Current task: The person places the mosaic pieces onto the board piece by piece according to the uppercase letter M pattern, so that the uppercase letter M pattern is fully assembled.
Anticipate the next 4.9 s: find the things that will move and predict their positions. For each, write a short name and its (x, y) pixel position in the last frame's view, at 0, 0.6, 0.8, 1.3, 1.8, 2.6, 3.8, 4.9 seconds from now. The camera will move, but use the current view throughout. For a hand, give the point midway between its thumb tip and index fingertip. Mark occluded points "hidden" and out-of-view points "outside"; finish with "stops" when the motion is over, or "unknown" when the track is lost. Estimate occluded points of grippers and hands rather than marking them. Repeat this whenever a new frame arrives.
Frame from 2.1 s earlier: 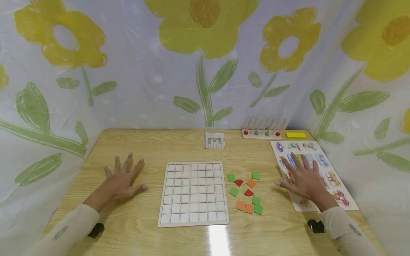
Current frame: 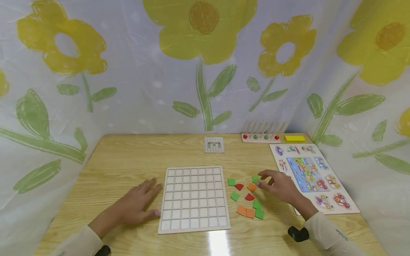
red quarter-circle mosaic piece: (239, 187) (239, 187) (239, 187) (239, 186) (239, 185) (240, 185) (226, 177) (200, 178)
left hand: (158, 195) (162, 201) stops
right hand: (251, 178) (236, 184) (236, 185) (233, 186) (234, 186) (231, 185) (218, 177) (194, 177)

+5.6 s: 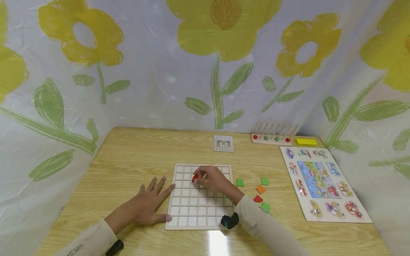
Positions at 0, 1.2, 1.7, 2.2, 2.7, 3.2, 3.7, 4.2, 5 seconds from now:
red quarter-circle mosaic piece: (195, 178) (188, 183) stops
right hand: (191, 177) (183, 183) (184, 184) (184, 184) (191, 177) (213, 169) (227, 171) (232, 179) (233, 181)

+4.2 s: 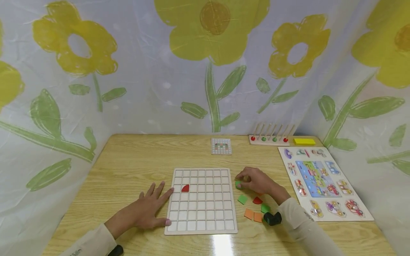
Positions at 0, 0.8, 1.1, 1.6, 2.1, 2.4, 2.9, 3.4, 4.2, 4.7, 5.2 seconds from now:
green square mosaic piece: (238, 185) (239, 184) (239, 183) (236, 183) (234, 182) (233, 182) (230, 182) (226, 182) (217, 181) (210, 183) (202, 184)
right hand: (231, 181) (231, 184) (231, 183) (229, 182) (226, 180) (225, 180) (222, 180) (219, 182) (211, 180) (205, 182) (198, 184)

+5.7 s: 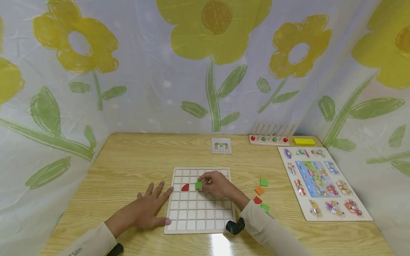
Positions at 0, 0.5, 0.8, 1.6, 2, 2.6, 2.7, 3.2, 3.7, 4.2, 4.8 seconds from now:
right hand: (194, 184) (190, 185) (190, 186) (189, 187) (191, 182) (209, 178) (214, 178) (232, 179) (246, 184) (252, 187) (252, 188)

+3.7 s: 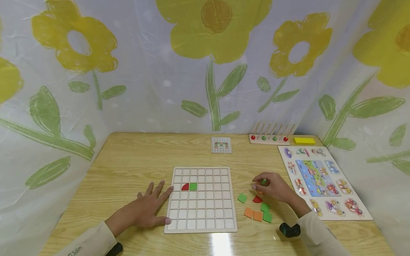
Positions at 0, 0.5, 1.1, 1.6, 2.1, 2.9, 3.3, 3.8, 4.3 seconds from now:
orange square mosaic piece: (260, 190) (260, 190) (259, 189) (259, 189) (259, 185) (250, 182) (244, 183) (235, 183) (226, 184)
right hand: (246, 184) (252, 187) (252, 187) (251, 187) (250, 185) (240, 183) (234, 183) (228, 182) (219, 183)

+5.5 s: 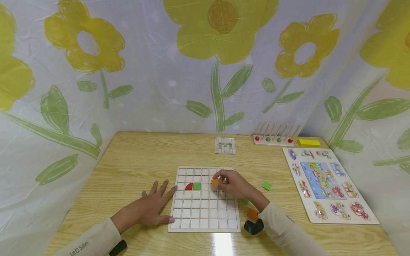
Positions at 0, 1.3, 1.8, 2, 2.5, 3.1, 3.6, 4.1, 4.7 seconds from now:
orange square mosaic piece: (215, 182) (206, 184) stops
right hand: (209, 182) (202, 183) (201, 184) (201, 185) (201, 186) (201, 186) (202, 184) (211, 176) (225, 176)

